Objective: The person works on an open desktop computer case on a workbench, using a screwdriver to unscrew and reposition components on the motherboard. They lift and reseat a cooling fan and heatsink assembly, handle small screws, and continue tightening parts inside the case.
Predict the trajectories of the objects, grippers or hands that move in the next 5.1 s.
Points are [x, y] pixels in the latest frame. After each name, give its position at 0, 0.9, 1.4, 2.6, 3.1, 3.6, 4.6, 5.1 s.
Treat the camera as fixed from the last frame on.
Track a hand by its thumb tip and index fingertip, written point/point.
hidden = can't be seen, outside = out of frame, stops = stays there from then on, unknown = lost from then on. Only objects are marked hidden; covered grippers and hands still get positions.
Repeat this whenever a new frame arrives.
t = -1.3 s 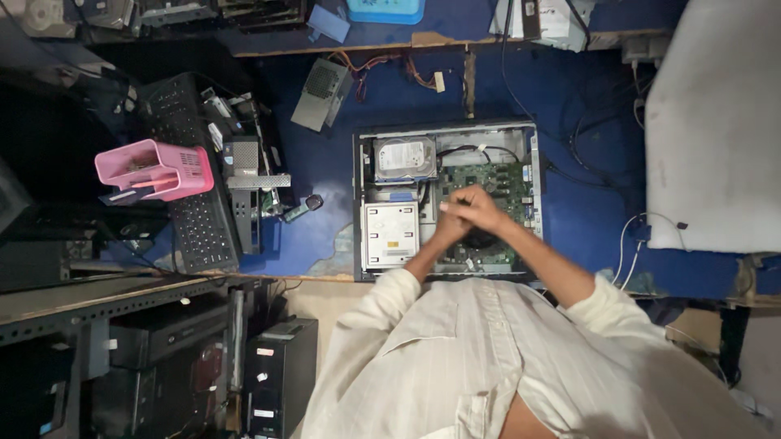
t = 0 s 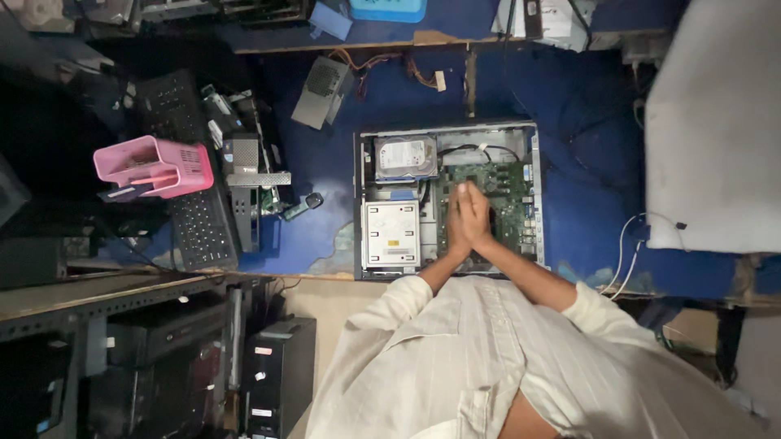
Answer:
left hand: [474, 191]/[468, 179] [496, 209]/[495, 195] [491, 199]/[487, 191] [488, 194]/[482, 183] [487, 190]/[483, 185] [493, 195]/[486, 189] [485, 193]/[479, 176] [485, 198]/[470, 172]
right hand: [460, 179]/[456, 197] [440, 206]/[455, 220] [473, 183]/[471, 194] [479, 208]/[470, 190] [476, 205]/[471, 193] [471, 208]/[475, 194] [474, 206]/[474, 189] [473, 209]/[470, 187]

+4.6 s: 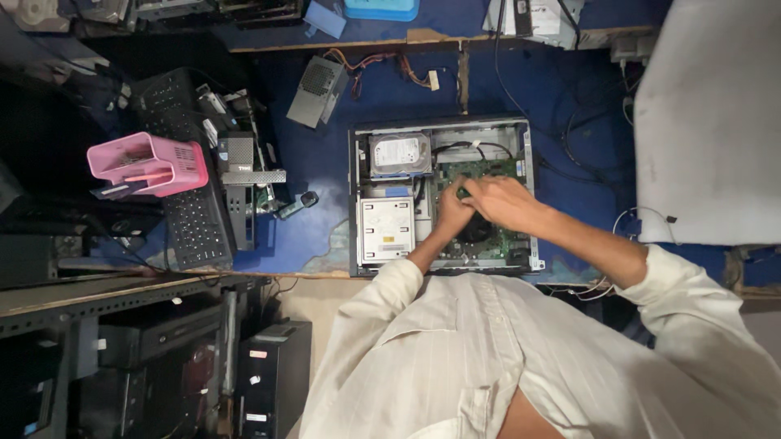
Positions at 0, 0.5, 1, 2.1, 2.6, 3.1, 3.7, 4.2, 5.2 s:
green-handled screwdriver: [464, 193] [463, 194] [463, 200] hidden [560, 200] [530, 256] [515, 251] [497, 255] [506, 247]
left hand: [479, 190]/[472, 173] [480, 195]/[464, 170] [483, 199]/[473, 181] [486, 191]/[481, 180] [468, 220]/[461, 191] [474, 254]/[473, 210] [475, 254]/[476, 208] [476, 256]/[477, 209] [529, 255]/[529, 240]
right hand: [468, 202]/[468, 186] [468, 205]/[464, 184] [476, 211]/[470, 194] [459, 205]/[473, 193] [549, 206]/[558, 191] [526, 255]/[535, 247] [508, 251]/[514, 241] [493, 254]/[492, 244] [527, 268]/[513, 245]

